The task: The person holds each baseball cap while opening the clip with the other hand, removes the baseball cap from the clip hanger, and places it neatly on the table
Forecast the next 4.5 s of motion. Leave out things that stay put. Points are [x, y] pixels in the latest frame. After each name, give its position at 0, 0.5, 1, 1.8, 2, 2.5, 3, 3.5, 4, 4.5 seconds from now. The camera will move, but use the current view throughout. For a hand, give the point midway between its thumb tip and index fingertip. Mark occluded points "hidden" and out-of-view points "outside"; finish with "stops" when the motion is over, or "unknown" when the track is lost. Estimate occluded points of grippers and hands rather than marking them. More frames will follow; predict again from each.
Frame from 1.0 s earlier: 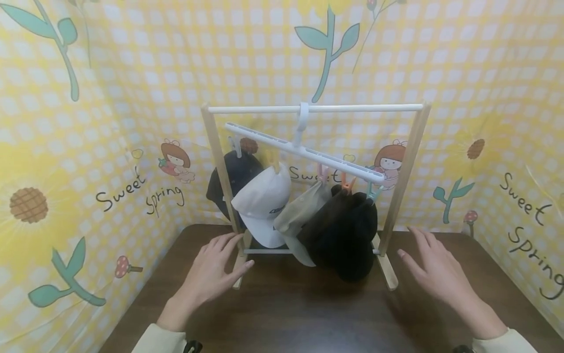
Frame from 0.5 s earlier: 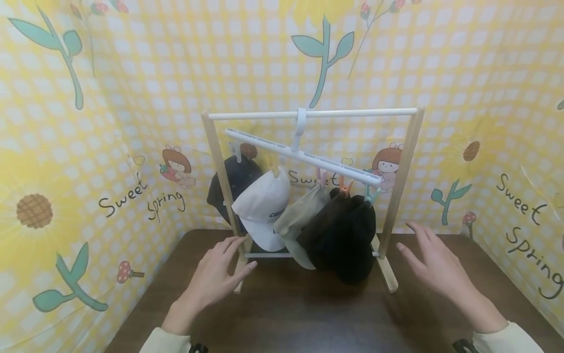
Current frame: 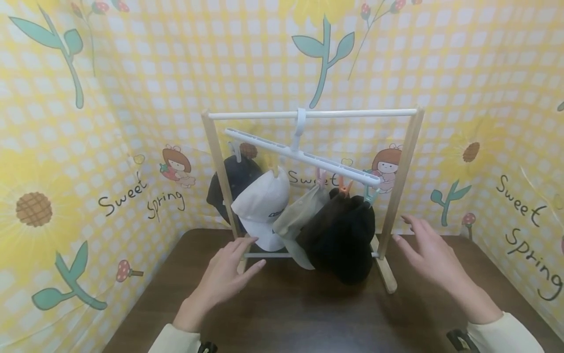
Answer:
left hand: [253, 248] [259, 249] [262, 250] [268, 250] [269, 250] [274, 251] [281, 251] [284, 254] [287, 255] [292, 255]
right hand: [387, 223] [386, 217] [382, 213] [376, 206] [376, 205] [373, 204] [369, 200] [366, 198] [363, 196] [362, 195]

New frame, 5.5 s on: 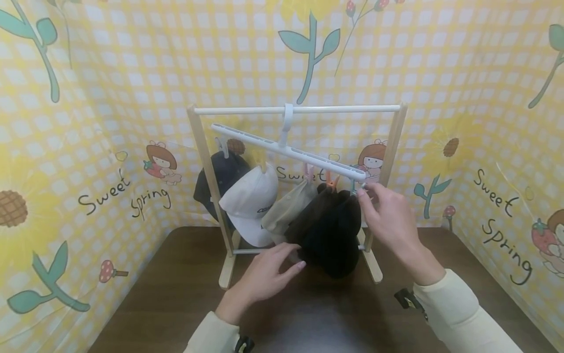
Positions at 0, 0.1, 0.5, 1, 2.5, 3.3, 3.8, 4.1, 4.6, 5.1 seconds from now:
left hand: [294, 254] [295, 254] [302, 258] [307, 262] [313, 269] stops

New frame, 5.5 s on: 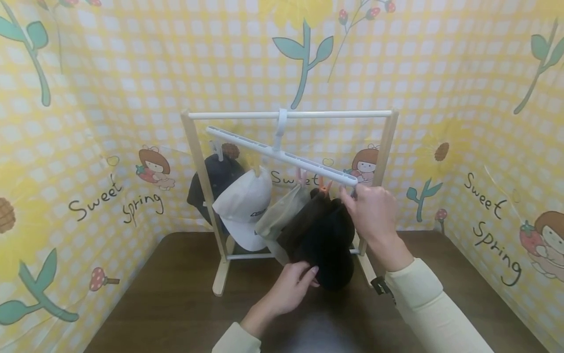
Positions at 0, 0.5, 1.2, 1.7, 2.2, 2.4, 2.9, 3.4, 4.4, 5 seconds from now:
black baseball cap: [329, 245] [328, 246] [331, 254] [335, 258] [338, 261] [340, 264] [344, 268] [348, 271] [349, 277] [354, 282]
left hand: [309, 273] [307, 274] [309, 281] [310, 284] [313, 286] [315, 287] [318, 289] [324, 292] [321, 295] [325, 298]

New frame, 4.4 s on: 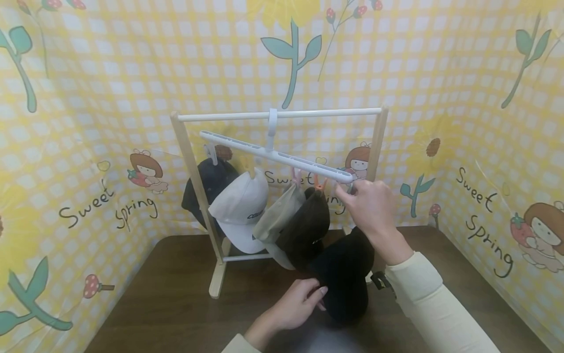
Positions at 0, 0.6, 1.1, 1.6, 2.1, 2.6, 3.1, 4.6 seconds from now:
black baseball cap: [345, 275] [349, 280] [356, 284] [363, 288] [367, 291] [371, 290] [374, 290] [367, 291]
left hand: [317, 294] [321, 297] [325, 294] [327, 288] [329, 288] [333, 282] [333, 286] [287, 270]

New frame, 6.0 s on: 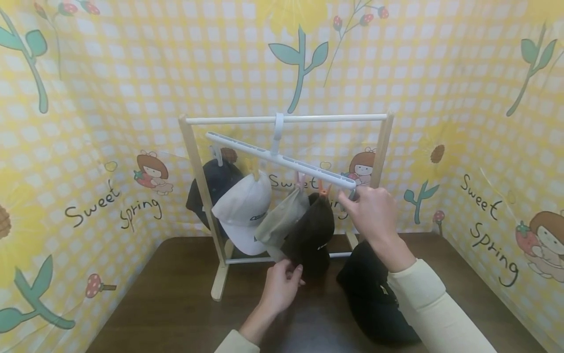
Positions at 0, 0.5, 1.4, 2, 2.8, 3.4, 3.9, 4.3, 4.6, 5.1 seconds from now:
brown Colorado baseball cap: [309, 234] [311, 236] [316, 238] [317, 237] [320, 239] [325, 239] [323, 239] [324, 238] [325, 238] [329, 239]
white clip hanger: [277, 159] [276, 159] [278, 160] [278, 161] [279, 161] [281, 161] [282, 160] [283, 159] [285, 159] [291, 160]
left hand: [292, 269] [292, 270] [297, 271] [299, 271] [304, 273] [310, 274] [303, 268] [306, 267] stops
right hand: [339, 200] [339, 200] [333, 199] [329, 195] [319, 190] [323, 188] [322, 188] [323, 188] [326, 188] [332, 188]

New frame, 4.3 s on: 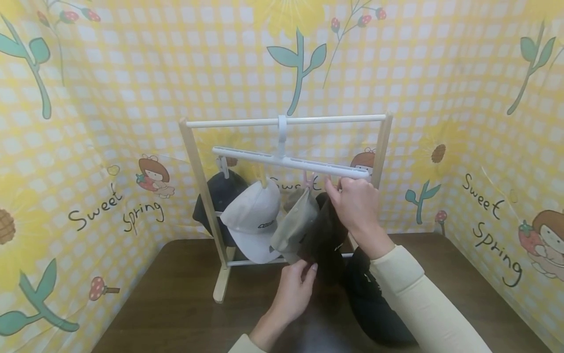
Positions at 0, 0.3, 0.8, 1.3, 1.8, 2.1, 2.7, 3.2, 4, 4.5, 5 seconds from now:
brown Colorado baseball cap: [324, 239] [325, 239] [329, 240] [328, 241] [327, 242] [327, 253] [321, 260] [316, 264] [313, 276] [312, 288] [312, 299]
white clip hanger: [283, 161] [285, 161] [291, 161] stops
left hand: [307, 269] [307, 268] [310, 270] [309, 268] [308, 268] [308, 273] [299, 278] [291, 282] [287, 286] [280, 299] [278, 305]

